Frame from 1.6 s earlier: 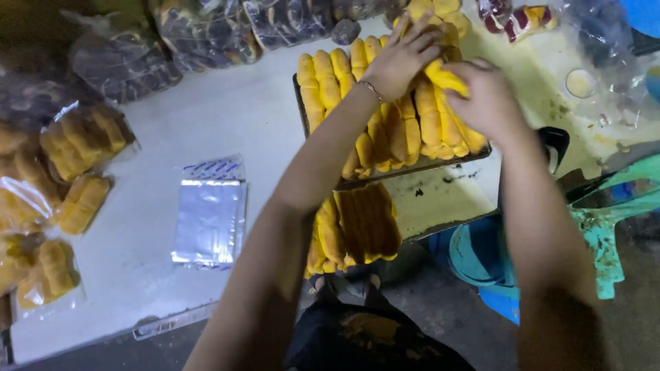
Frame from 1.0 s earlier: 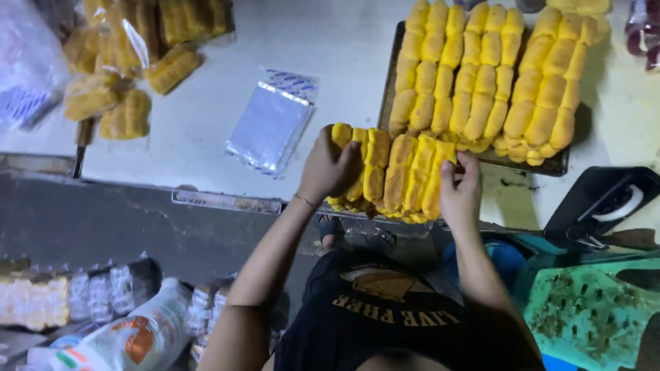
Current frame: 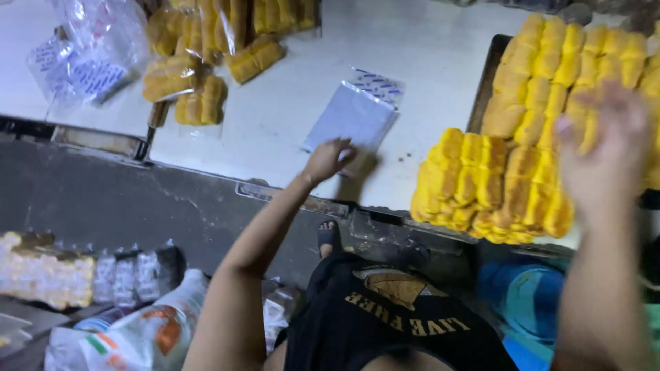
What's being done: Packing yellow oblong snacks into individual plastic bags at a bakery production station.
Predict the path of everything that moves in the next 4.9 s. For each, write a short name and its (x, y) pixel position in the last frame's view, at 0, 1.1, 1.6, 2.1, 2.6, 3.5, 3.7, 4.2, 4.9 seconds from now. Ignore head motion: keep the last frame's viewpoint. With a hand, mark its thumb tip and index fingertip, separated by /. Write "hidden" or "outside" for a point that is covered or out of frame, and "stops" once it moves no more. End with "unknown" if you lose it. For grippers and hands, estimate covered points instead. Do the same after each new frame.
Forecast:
block of yellow bread rolls: (466, 167) (466, 167) (466, 167) (466, 167) (442, 169) (270, 126) (252, 94) stops
clear plastic bag: hidden (380, 218) (395, 258) (420, 230) (428, 208) (272, 130) (250, 101) stops
clear plastic bag: hidden hidden hidden hidden hidden hidden hidden (444, 251) (494, 246)
left hand: (362, 158)/(360, 144) (380, 198)/(387, 199) (399, 194)/(403, 214) (427, 170)/(424, 168) (394, 165)/(396, 169) (229, 124)/(221, 118) (258, 166)/(254, 151) (435, 197)/(423, 213) (480, 203)/(479, 202)
right hand: (562, 118)/(568, 105) (388, 207)/(395, 200) (501, 225)/(489, 239) (479, 204)/(483, 208) (459, 202)/(461, 208) (265, 135)/(269, 114) (250, 173)/(258, 161) (511, 234)/(487, 243) (548, 233)/(552, 232)

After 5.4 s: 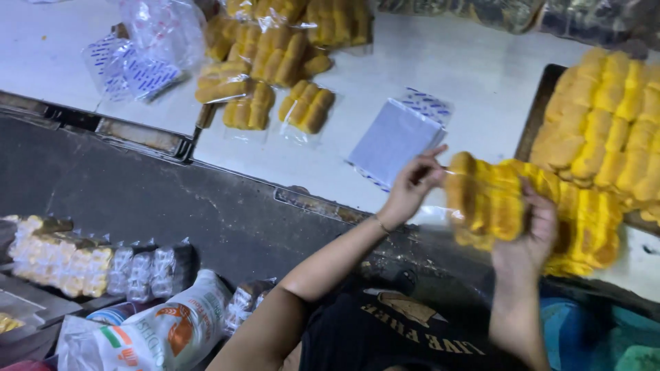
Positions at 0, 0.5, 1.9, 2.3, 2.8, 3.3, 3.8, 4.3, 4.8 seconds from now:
block of yellow bread rolls: (485, 199) (240, 37) hidden hidden hidden hidden hidden hidden hidden
block of yellow bread rolls: (518, 199) (518, 199) (518, 199) (506, 209) (361, 128) (373, 69) stops
block of yellow bread rolls: hidden hidden hidden hidden (505, 207) (505, 207) (505, 207) (474, 211) (353, 128)
clear plastic bag: (474, 203) (239, 36) hidden hidden hidden hidden hidden hidden hidden
clear plastic bag: hidden hidden (448, 268) (465, 251) (362, 144) (374, 72) stops
clear plastic bag: hidden hidden hidden hidden hidden (397, 251) (431, 270) (433, 249) (353, 150)
left hand: (440, 174)/(441, 172) (274, 69)/(274, 71) (481, 214)/(482, 213) (471, 199)/(472, 196) (321, 119)/(325, 119) (413, 197)/(426, 197) (460, 227)/(468, 230) (444, 202)/(444, 205) (316, 113)/(307, 114)
right hand: (519, 200)/(526, 194) (362, 98)/(367, 95) (532, 252)/(534, 244) (542, 239)/(545, 240) (377, 130)/(389, 121) (419, 207)/(427, 198) (533, 262)/(525, 265) (511, 241)/(512, 243) (382, 118)/(388, 121)

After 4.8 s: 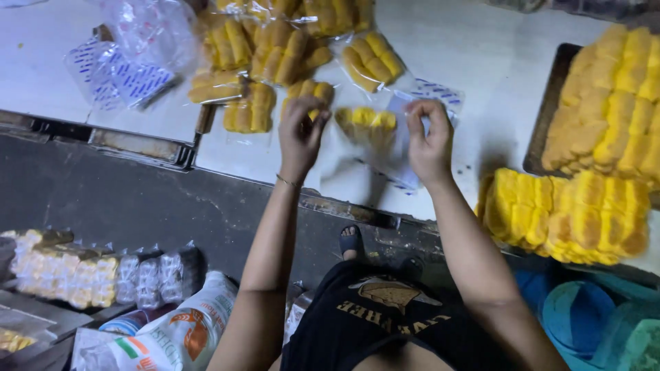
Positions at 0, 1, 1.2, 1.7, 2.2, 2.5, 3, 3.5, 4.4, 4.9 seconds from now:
block of yellow bread rolls: (366, 124) (336, 56) stops
block of yellow bread rolls: (610, 212) (610, 212) (610, 212) (610, 212) (570, 217) (408, 146) hidden hidden hidden hidden
block of yellow bread rolls: hidden hidden hidden hidden hidden (589, 216) (589, 216) (589, 216) (566, 232) (409, 188)
clear plastic bag: (363, 144) (335, 59) stops
clear plastic bag: hidden (528, 299) (529, 312) (546, 290) (522, 268) (408, 154) hidden hidden hidden hidden
clear plastic bag: hidden hidden hidden hidden hidden hidden (386, 227) (488, 272) (502, 266) (412, 185)
left hand: (334, 116)/(325, 117) (558, 248)/(574, 249) (571, 248)/(569, 257) (572, 242)/(573, 236) (539, 199)/(539, 195) (367, 127)/(366, 130) (407, 168)/(409, 171) (544, 229)/(542, 225) (556, 225)/(551, 224) (404, 132)/(405, 134)
right hand: (406, 117)/(413, 120) (571, 267)/(584, 258) (605, 272)/(609, 280) (634, 268)/(624, 265) (594, 231)/(611, 230) (458, 130)/(461, 130) (419, 185)/(418, 175) (583, 265)/(588, 263) (614, 267)/(615, 270) (475, 160)/(479, 161)

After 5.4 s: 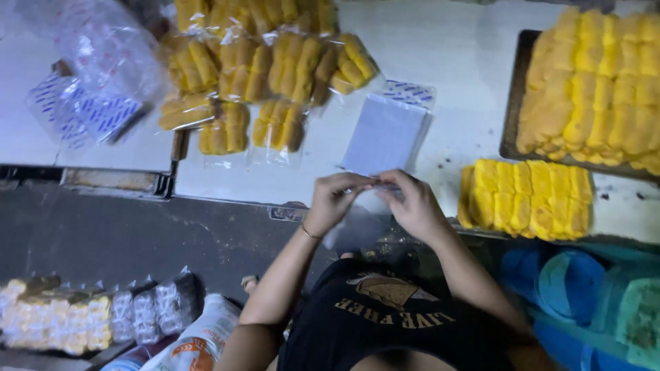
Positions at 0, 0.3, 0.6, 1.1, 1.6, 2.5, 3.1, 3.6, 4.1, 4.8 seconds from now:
block of yellow bread rolls: (499, 194) (499, 194) (499, 194) (484, 201) (279, 88) hidden hidden hidden hidden hidden
block of yellow bread rolls: (561, 199) (561, 199) (561, 199) (561, 199) (561, 199) (561, 199) (541, 213) (329, 110) hidden hidden
clear plastic bag: (361, 218) (431, 258) (463, 258) (473, 247) (278, 102) hidden hidden hidden hidden hidden
clear plastic bag: hidden hidden hidden hidden hidden (503, 269) (536, 250) (330, 123) hidden hidden
clear plastic bag: hidden hidden hidden hidden hidden hidden hidden hidden (414, 199) (488, 275)
left hand: (373, 185)/(375, 184) (442, 211)/(434, 228) (466, 214)/(469, 212) (458, 202)/(456, 199) (234, 110)/(225, 105) (516, 211)/(517, 220) (515, 197)/(514, 200) (286, 105)/(280, 96) (421, 198)/(429, 189) (473, 235)/(465, 248)
right hand: (380, 192)/(380, 182) (475, 230)/(470, 232) (519, 240)/(520, 240) (515, 211)/(519, 209) (315, 91)/(317, 91) (572, 252)/(571, 248) (579, 224)/(582, 225) (371, 103)/(375, 102) (411, 201)/(422, 169) (551, 244)/(543, 262)

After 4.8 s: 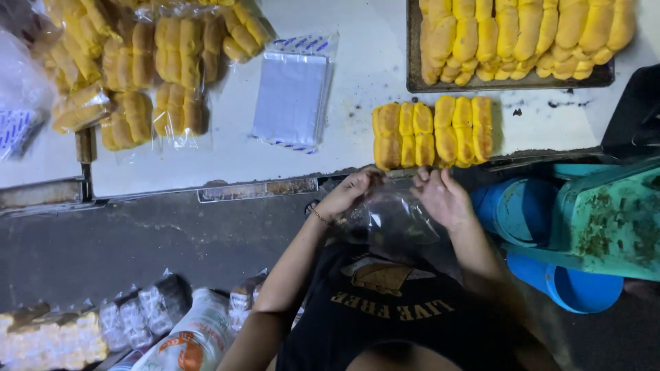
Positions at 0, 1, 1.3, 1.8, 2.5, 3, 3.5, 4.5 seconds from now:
block of yellow bread rolls: (403, 134) (264, 102) hidden hidden hidden hidden hidden hidden
block of yellow bread rolls: (463, 130) (463, 130) (463, 130) (463, 130) (463, 130) (351, 138) hidden hidden
clear plastic bag: (390, 211) (261, 106) hidden hidden hidden hidden hidden hidden
clear plastic bag: hidden hidden (266, 97) (302, 126) (449, 181) (347, 140) hidden hidden
clear plastic bag: hidden hidden hidden hidden hidden hidden (279, 92) (388, 201)
left hand: (369, 175)/(367, 189) (211, 79)/(213, 78) (263, 123)/(271, 117) (297, 105)/(299, 103) (431, 135)/(431, 132) (308, 109)/(307, 105) (270, 131)/(272, 125) (373, 162)/(373, 161)
right hand: (443, 168)/(439, 188) (298, 63)/(303, 60) (248, 62)/(247, 40) (306, 114)/(307, 103) (487, 153)/(489, 156) (375, 98)/(377, 99) (270, 106)/(265, 89) (413, 169)/(416, 164)

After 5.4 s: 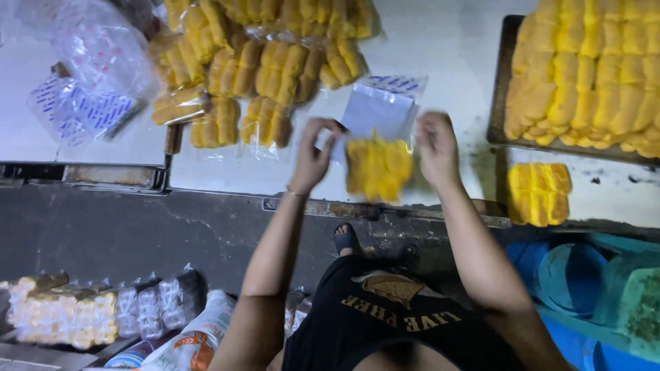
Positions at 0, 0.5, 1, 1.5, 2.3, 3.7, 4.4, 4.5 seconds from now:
block of yellow bread rolls: (539, 193) (539, 193) (539, 193) (539, 193) (539, 193) (539, 193) (474, 178) (427, 186)
clear plastic bag: hidden (371, 124) (412, 167) (503, 266) (524, 250) (532, 248) (475, 197) (432, 193)
left hand: (337, 134)/(340, 133) (347, 143)/(350, 140) (412, 147)/(414, 145) (515, 202)/(510, 219) (425, 168)/(422, 164) (512, 215)/(508, 213) (449, 173)/(447, 171) (397, 172)/(396, 170)
right hand: (418, 125)/(418, 122) (360, 143)/(359, 134) (426, 147)/(424, 148) (579, 220)/(549, 232) (534, 250)/(531, 260) (564, 225)/(565, 223) (505, 161)/(508, 163) (457, 154)/(460, 157)

